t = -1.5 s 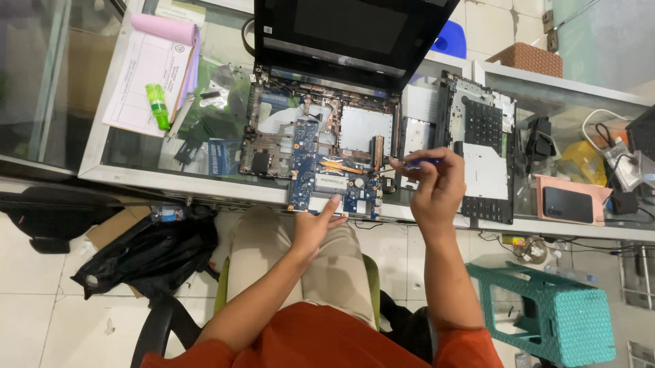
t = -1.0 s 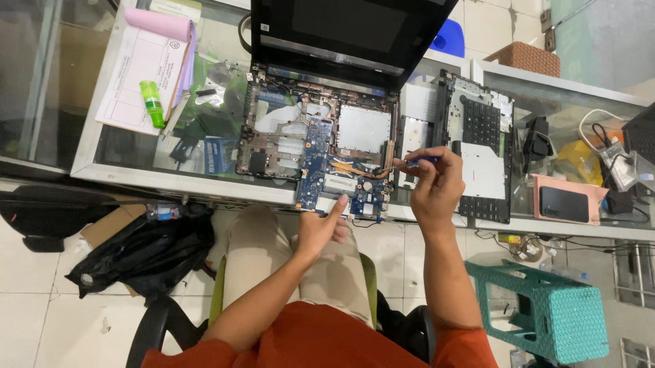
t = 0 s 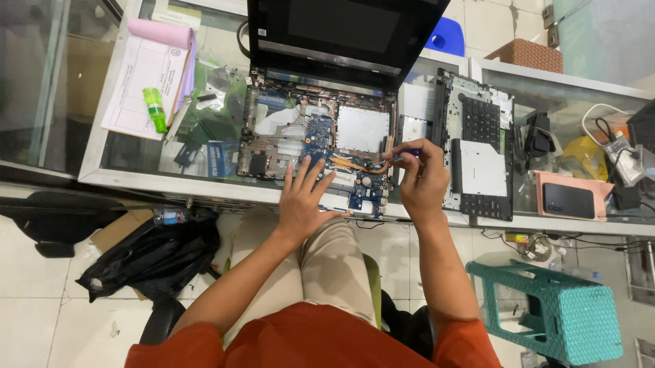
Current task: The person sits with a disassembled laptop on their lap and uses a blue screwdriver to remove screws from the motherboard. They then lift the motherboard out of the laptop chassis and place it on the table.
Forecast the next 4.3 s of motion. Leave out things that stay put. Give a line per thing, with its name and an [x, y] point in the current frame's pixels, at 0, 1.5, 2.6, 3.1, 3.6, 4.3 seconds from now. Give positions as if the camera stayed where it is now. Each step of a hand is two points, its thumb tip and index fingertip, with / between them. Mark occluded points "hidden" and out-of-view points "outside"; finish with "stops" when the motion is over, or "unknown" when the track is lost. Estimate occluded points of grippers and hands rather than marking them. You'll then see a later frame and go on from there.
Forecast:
blue screwdriver: [395, 158] [377, 155] [379, 150] [393, 145] [435, 140] [432, 154]
left hand: [343, 213]/[335, 173] [371, 156]/[379, 156] [385, 161]/[372, 159] [353, 176]/[356, 166] [355, 162]/[351, 160] [340, 171]/[336, 148]
right hand: [409, 154]/[410, 145] [367, 170]/[370, 150] [372, 156]/[380, 131] [408, 137]/[396, 124] [463, 138]/[451, 122] [444, 154]/[456, 143]

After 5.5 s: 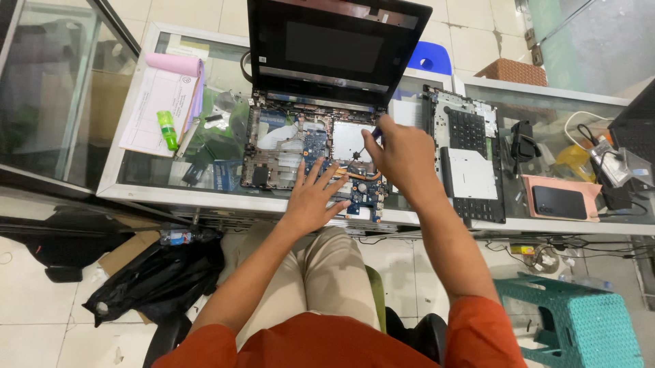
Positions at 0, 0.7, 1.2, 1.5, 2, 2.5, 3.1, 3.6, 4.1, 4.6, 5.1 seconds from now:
blue screwdriver: [368, 141] [362, 147] [366, 137] [364, 137] [364, 135] [373, 137] [434, 125] [369, 136] [355, 138] [352, 138] [337, 141]
left hand: [350, 202]/[347, 178] [363, 145]/[367, 149] [369, 141]/[361, 145] [365, 148]/[361, 148] [372, 149]/[361, 143] [349, 169]/[348, 164] [349, 147]/[345, 143] [333, 193]/[332, 173] stops
right hand: [365, 131]/[382, 138] [361, 132]/[367, 117] [365, 123]/[382, 122] [361, 141]/[364, 111] [371, 129]/[367, 115] [394, 125]/[375, 113] [471, 121]/[468, 110] [386, 126]/[386, 114] [366, 129]/[365, 115] [365, 127]/[362, 115] [338, 135]/[340, 122]

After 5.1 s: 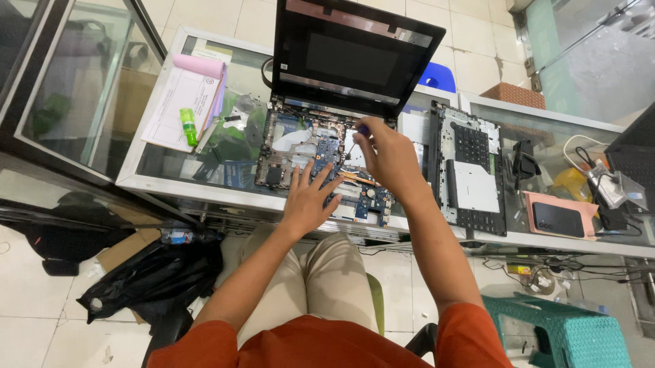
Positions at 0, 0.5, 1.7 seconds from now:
left hand: [340, 196]/[343, 177] [346, 181]/[337, 161] [336, 178]/[307, 149]

